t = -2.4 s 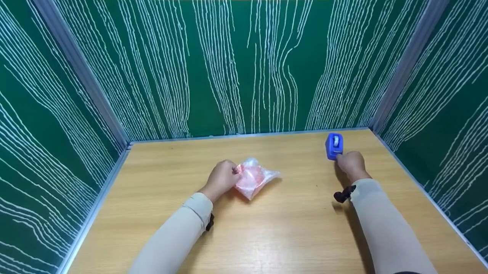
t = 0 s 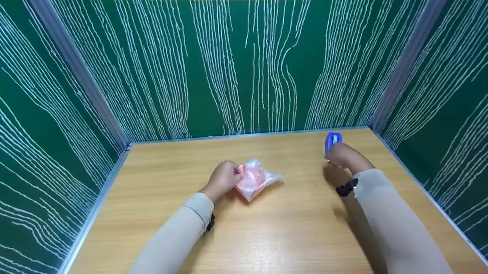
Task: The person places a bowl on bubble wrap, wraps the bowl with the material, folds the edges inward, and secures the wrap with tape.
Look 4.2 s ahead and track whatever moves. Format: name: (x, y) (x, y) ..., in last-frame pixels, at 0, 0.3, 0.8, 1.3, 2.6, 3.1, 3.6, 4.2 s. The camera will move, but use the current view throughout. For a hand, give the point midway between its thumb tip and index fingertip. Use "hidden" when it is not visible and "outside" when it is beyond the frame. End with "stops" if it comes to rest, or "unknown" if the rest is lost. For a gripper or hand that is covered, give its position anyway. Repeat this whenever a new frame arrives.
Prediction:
piece of clear tape: hidden (299, 159) (259, 170) hidden hidden hidden hidden hidden

